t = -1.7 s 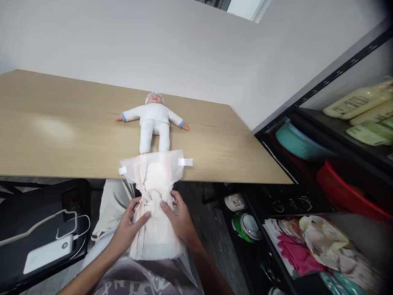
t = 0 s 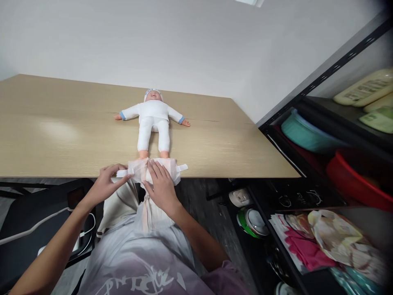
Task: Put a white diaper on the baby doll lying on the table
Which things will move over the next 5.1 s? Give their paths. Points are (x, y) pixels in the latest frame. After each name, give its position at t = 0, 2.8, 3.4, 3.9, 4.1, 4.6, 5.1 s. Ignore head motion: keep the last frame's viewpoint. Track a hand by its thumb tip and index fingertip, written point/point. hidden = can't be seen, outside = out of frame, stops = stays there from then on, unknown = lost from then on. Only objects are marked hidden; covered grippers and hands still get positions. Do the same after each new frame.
baby doll in white outfit: (154, 118) (151, 110) (151, 119) stops
white disposable diaper: hidden (149, 141) (149, 141) (149, 141) (150, 139) (153, 118) (153, 122)

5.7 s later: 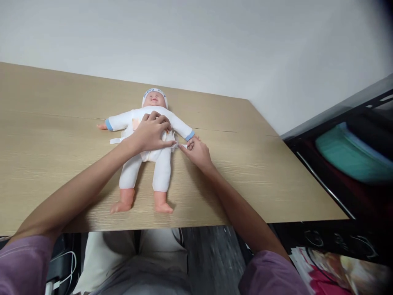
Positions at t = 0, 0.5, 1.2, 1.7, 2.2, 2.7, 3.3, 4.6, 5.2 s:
white disposable diaper: (152, 143) (152, 142) (150, 141) (146, 142) (144, 143) (146, 143) (137, 145) (147, 145) (146, 146)
left hand: (175, 144)/(172, 133) (172, 145)/(174, 122) (146, 124)/(146, 115) (125, 140)/(120, 139) (128, 122)/(122, 131) (140, 122)/(136, 124) (135, 137)/(134, 142) (143, 159)/(138, 159) (144, 157)/(132, 146)
right hand: (178, 145)/(187, 147) (171, 123)/(176, 134) (167, 143)/(160, 126) (153, 129)/(150, 122) (132, 133)/(136, 113) (140, 123)/(137, 114) (151, 145)/(145, 146) (149, 165)/(153, 157) (153, 159)/(162, 153)

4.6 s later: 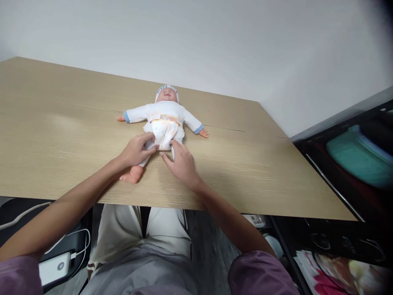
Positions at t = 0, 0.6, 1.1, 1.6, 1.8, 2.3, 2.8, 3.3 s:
left hand: (158, 146)/(153, 147) (158, 145)/(149, 135) (162, 146)/(158, 143) (159, 143)/(155, 141) (161, 142)/(157, 142) (160, 138)/(158, 139) (160, 141)/(158, 138) (156, 134)/(154, 141)
right hand: (162, 153)/(166, 147) (167, 147)/(175, 142) (169, 146)/(177, 145) (168, 146)/(171, 147) (167, 145)/(170, 148) (169, 142)/(174, 148) (172, 143)/(175, 148) (172, 143)/(175, 143)

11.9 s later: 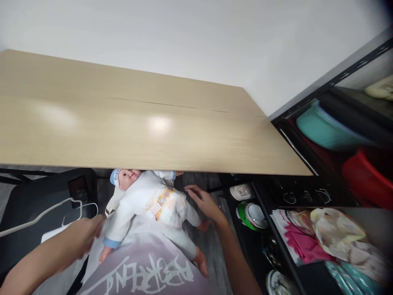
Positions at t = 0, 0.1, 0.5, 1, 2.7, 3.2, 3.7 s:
baby doll in white outfit: (149, 203) (149, 203) (149, 203) (149, 203) (140, 213) stops
white disposable diaper: (168, 206) (168, 206) (171, 207) (167, 210) hidden (174, 175) hidden
right hand: (189, 191)/(184, 190) (179, 192)/(175, 188) (174, 184)/(174, 188) (160, 202)/(157, 194) unknown

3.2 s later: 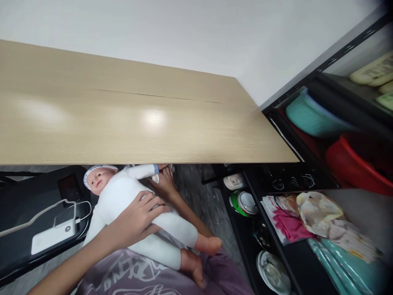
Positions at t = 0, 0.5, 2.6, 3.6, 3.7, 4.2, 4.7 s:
baby doll in white outfit: (134, 209) (133, 210) (133, 209) (116, 230) (114, 232) (151, 222) (157, 183)
white disposable diaper: (167, 169) hidden hidden (156, 175) (156, 175) hidden hidden
left hand: (162, 223)/(171, 212) (161, 225)/(169, 213) (164, 225)/(169, 212) (162, 240)/(158, 227) (162, 239)/(160, 228) (102, 224)/(71, 207) (120, 163)/(118, 156)

